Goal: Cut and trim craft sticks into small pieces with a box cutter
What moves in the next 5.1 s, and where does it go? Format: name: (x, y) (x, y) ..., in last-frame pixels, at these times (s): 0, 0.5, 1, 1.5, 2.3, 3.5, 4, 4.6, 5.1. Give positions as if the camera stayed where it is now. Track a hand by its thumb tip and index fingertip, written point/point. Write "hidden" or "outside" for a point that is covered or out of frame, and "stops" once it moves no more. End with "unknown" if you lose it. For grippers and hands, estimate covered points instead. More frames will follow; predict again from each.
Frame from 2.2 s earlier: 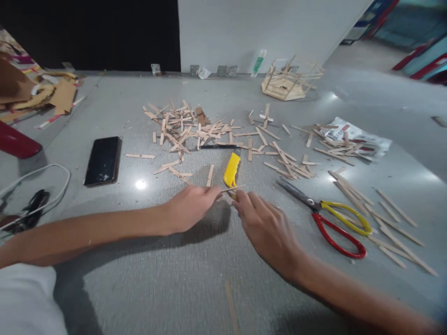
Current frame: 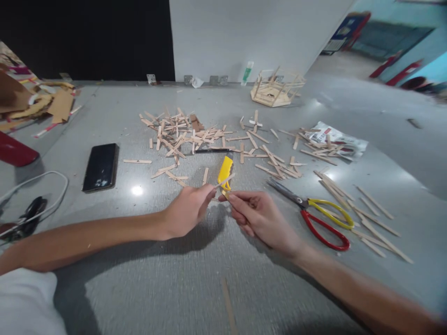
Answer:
wooden craft stick: (223, 182) (222, 182) (227, 186) (231, 186) (229, 204) (233, 190) (241, 208) (238, 199) (226, 193)
slim gold box cutter: (231, 199) (231, 198) (235, 200) (233, 200) (242, 209) (237, 205) (250, 221) (274, 225) (233, 211)
left hand: (212, 194)/(211, 205) (210, 195)/(211, 204) (211, 198)/(215, 205) (213, 205)/(215, 211) (215, 216)/(218, 220) (220, 214)/(228, 208) (224, 227)/(234, 220) (223, 211)/(229, 218) (217, 207)/(214, 218)
right hand: (226, 193)/(216, 202) (224, 194)/(217, 202) (231, 201)/(228, 208) (230, 200)/(233, 217) (239, 214)/(249, 227) (227, 209)/(243, 226) (242, 222)/(250, 238) (250, 208)/(242, 225) (229, 205)/(228, 223)

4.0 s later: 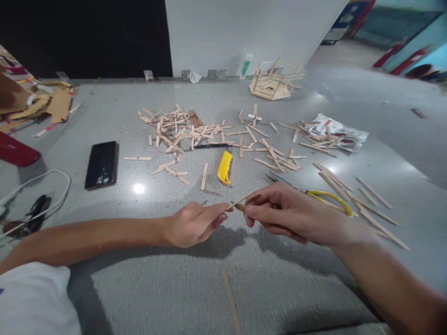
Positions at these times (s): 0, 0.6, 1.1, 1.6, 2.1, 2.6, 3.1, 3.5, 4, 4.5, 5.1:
wooden craft stick: (240, 200) (236, 192) (225, 187) (223, 185) (223, 181) (224, 183) (224, 184) (221, 182) (218, 184) (209, 168) (211, 164)
slim gold box cutter: (248, 212) (271, 215) (231, 204) (244, 214) (243, 208) (251, 218) (258, 193) (250, 213) (246, 232) (294, 153) (247, 175)
left hand: (223, 219)/(233, 212) (222, 204)/(229, 211) (216, 200)/(214, 211) (216, 189)/(210, 203) (215, 187)/(210, 201) (214, 187)/(209, 202) (216, 189)/(210, 204) (213, 186)/(209, 203) (214, 187)/(209, 203) (206, 173)/(209, 190) (204, 178)/(209, 191)
right hand: (241, 213)/(249, 229) (247, 199)/(240, 217) (227, 198)/(227, 216) (223, 191)/(222, 206) (227, 189)/(231, 206) (230, 197)/(231, 215) (246, 191)/(253, 206) (234, 212)/(247, 227) (225, 216)/(221, 230) (279, 154)/(274, 160) (242, 179)/(239, 184)

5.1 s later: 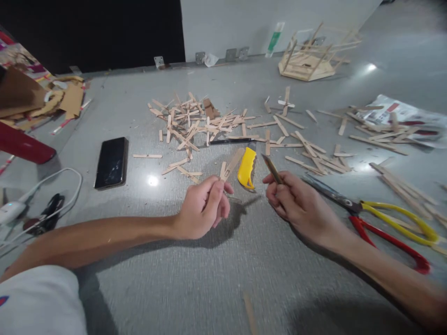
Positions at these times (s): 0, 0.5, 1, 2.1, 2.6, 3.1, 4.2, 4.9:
wooden craft stick: (232, 166) (233, 167) (233, 168) (246, 181) (245, 185) (245, 189) (234, 195) (240, 193)
slim gold box cutter: (277, 178) (264, 188) (269, 181) (271, 223) (266, 223) (263, 221) (258, 210) (255, 204)
left hand: (223, 183)/(228, 198) (224, 184)/(231, 198) (225, 185)/(232, 199) (234, 195)/(236, 205) (233, 199)/(229, 211) (235, 202)/(226, 215) (247, 197)/(245, 186) (233, 185)/(233, 188)
right hand: (271, 184)/(266, 188) (267, 188)/(260, 176) (269, 189)/(260, 179) (261, 214)/(249, 199) (257, 215)/(244, 199) (251, 214)/(238, 201) (270, 216)/(247, 200) (282, 215)/(251, 194)

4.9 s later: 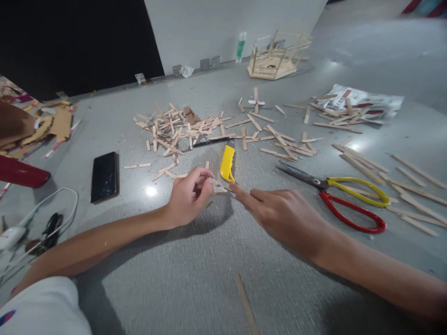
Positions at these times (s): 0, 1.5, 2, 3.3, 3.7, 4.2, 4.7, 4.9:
wooden craft stick: (219, 187) (214, 196) (216, 201) (228, 182) (229, 183) (232, 191) (229, 187) (225, 181)
slim gold box cutter: (237, 195) (232, 198) (231, 201) (246, 206) (269, 215) (271, 210) (266, 207) (236, 228)
left hand: (213, 180)/(214, 184) (211, 186)/(210, 194) (214, 193)/(215, 197) (217, 195)/(214, 210) (217, 197)/(214, 211) (220, 200)/(214, 213) (217, 196)/(211, 210) (216, 192)/(209, 207)
right hand: (260, 201)/(232, 187) (245, 201)/(224, 192) (249, 203)/(226, 193) (234, 204)/(222, 201) (237, 198)/(221, 204) (239, 202)/(228, 211) (232, 200)/(223, 208) (220, 202)/(212, 198)

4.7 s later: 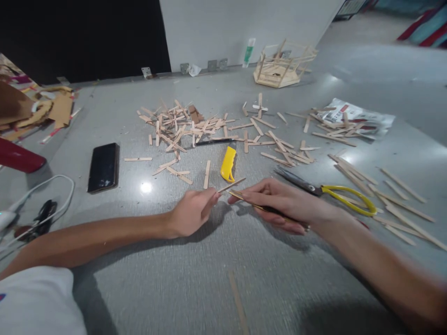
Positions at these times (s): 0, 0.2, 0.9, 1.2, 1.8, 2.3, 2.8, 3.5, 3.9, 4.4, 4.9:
wooden craft stick: (230, 187) (226, 181) (223, 181) (225, 181) (223, 173) (228, 189) (232, 191) (224, 195) (225, 192) stops
slim gold box cutter: (265, 208) (234, 226) (236, 223) (258, 203) (259, 184) (253, 202) (262, 196) (235, 199) (233, 198) (239, 203) (233, 201)
left hand: (218, 194)/(210, 208) (217, 191)/(208, 205) (216, 192)/(206, 207) (216, 193)/(206, 208) (214, 181)/(206, 202) (215, 191)/(200, 207) (221, 189)/(206, 205) (216, 194)/(210, 207) (221, 198)/(212, 208) (220, 197)/(210, 210) (218, 195)/(209, 209)
right hand: (233, 199)/(222, 207) (221, 200)/(211, 196) (221, 200)/(215, 205) (233, 193)/(238, 207) (248, 186)/(250, 193) (244, 202)/(238, 200) (255, 193)/(248, 195) (252, 202)/(232, 193) (252, 203)/(231, 192) (240, 202)/(234, 204) (232, 201)/(230, 205)

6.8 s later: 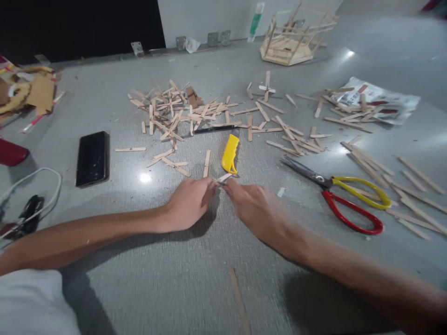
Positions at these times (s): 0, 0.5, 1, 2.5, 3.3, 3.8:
wooden craft stick: (222, 180) (222, 178) (222, 178) (222, 178) (249, 194) (233, 175)
slim gold box cutter: (224, 186) (225, 186) (224, 186) (255, 200) (237, 190) (239, 183)
left hand: (210, 189)/(206, 200) (212, 187)/(206, 199) (211, 188)/(207, 199) (215, 185)/(208, 199) (219, 205)/(229, 195) (213, 188)/(218, 201)
right hand: (238, 195)/(230, 196) (232, 190)/(230, 196) (237, 194)/(229, 195) (240, 193)/(230, 192) (242, 195)/(223, 186) (242, 189)/(225, 183)

